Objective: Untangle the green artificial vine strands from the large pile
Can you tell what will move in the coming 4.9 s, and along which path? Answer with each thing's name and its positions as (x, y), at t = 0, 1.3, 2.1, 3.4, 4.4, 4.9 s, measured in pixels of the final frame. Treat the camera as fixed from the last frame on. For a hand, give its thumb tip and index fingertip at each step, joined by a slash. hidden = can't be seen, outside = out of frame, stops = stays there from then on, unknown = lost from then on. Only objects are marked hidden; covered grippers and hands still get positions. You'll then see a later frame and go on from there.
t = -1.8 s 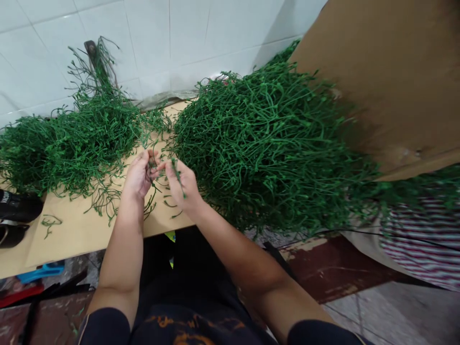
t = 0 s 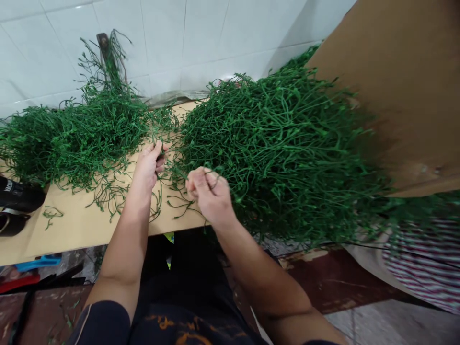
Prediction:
small bunch of green vine sprigs: (161, 169) (152, 154) (162, 164) (170, 171) (159, 179) (155, 189)
left hand: (162, 138)/(164, 149) (151, 148)/(153, 159) (162, 156)/(156, 175) (176, 168)/(169, 183) (161, 164)/(156, 181) (158, 174)/(155, 191)

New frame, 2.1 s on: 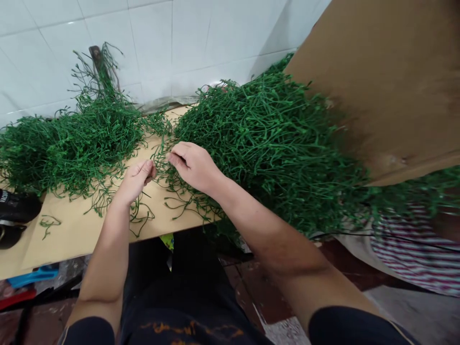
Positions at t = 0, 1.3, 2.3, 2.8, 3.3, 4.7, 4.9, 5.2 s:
small bunch of green vine sprigs: (158, 167) (166, 174) (156, 181) (153, 192) (155, 179) (96, 188) (80, 182) (95, 213)
left hand: (158, 159)/(153, 178) (172, 170)/(166, 185) (157, 167)/(153, 183) (155, 177)/(153, 193) (158, 160)/(155, 174) (68, 142)/(78, 148) (41, 135)/(58, 140) (93, 215)/(95, 215)
right hand: (165, 156)/(172, 164) (171, 157)/(178, 166) (156, 162)/(161, 171) (246, 77)/(245, 86) (158, 178)/(170, 186) unknown

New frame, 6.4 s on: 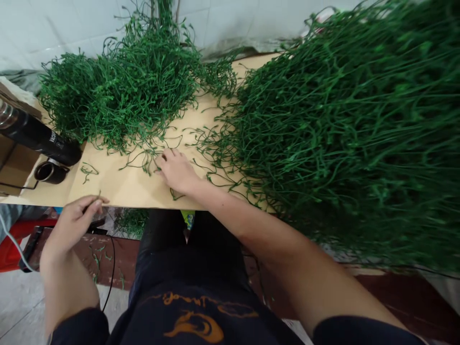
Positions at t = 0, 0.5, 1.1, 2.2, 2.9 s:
branched green vine strand: hidden (194, 131) (219, 118) outside hidden
left hand: (104, 203)/(106, 209) (106, 220)/(104, 224) (166, 131)/(157, 104) (235, 99)/(229, 90) outside
right hand: (161, 169)/(158, 162) (214, 133)/(207, 131) (276, 106)/(270, 104) unknown

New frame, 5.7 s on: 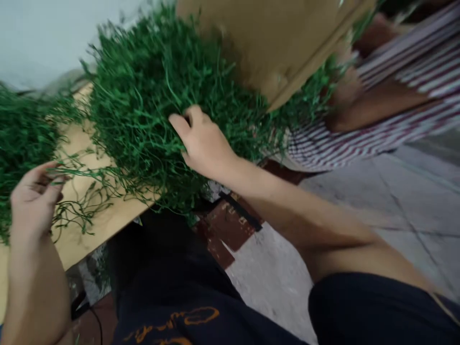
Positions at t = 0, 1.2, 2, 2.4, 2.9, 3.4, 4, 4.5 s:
tangled clump of green vine strands: (86, 190) (69, 200) (69, 209) (71, 211) (65, 218) (68, 211) (59, 219) (67, 212)
left hand: (65, 177)/(58, 161) (56, 182)/(55, 168) (57, 189)/(60, 188) (44, 200)/(50, 209) (38, 207)/(48, 212) (41, 189)/(48, 206) (32, 200)/(38, 215) (44, 187)/(48, 200)
right hand: (190, 146)/(170, 119) (44, 180)/(57, 178) (17, 180)/(48, 180) (40, 169)/(56, 176) (62, 91)/(68, 102) (39, 185)/(58, 187) (92, 61)/(111, 47) (52, 178)/(68, 183)

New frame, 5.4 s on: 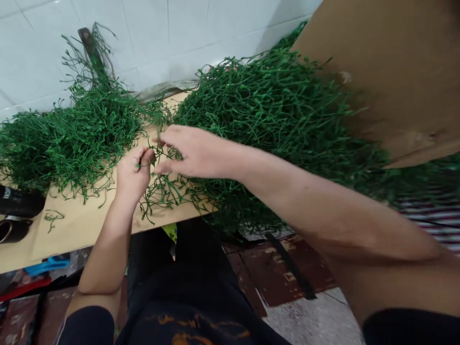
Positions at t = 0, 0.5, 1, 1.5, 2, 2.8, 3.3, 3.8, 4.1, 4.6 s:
tangled clump of green vine strands: (158, 184) (158, 183) (155, 188) (154, 188) (147, 195) (157, 193) (160, 191) (158, 189) (162, 188) (161, 185)
left hand: (151, 152)/(152, 162) (155, 145)/(153, 161) (146, 150)/(145, 164) (154, 146)/(153, 163) (138, 145)/(138, 160) (168, 161)/(164, 161) (157, 156)/(150, 162) (153, 160)/(152, 164) (154, 158)/(151, 162) (154, 152)/(153, 159)
right hand: (150, 163)/(161, 153) (153, 130)/(158, 142) (237, 56)/(269, 9) (160, 133)/(170, 147) (228, 58)/(223, 74) (162, 155)/(162, 159) (162, 164)/(166, 169) (157, 175)/(168, 183) (169, 161)/(179, 172) (197, 134)/(206, 120)

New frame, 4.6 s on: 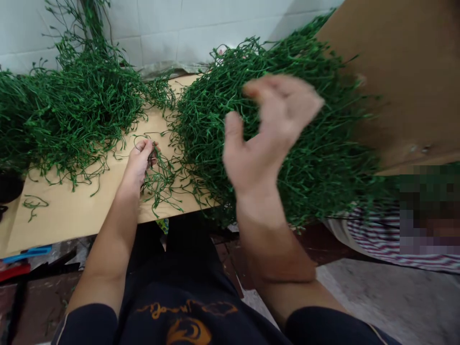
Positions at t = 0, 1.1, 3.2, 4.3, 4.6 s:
tangled clump of green vine strands: (161, 174) (157, 181) (165, 184) (164, 175) (155, 168)
left hand: (156, 137)/(154, 145) (152, 142)/(150, 149) (171, 145)/(167, 152) (147, 117)/(149, 137) (126, 113)/(134, 136)
right hand: (218, 118)/(228, 103) (161, 173)/(163, 184) (202, 123)/(195, 121) (161, 161)/(165, 176) (238, 92)/(253, 103)

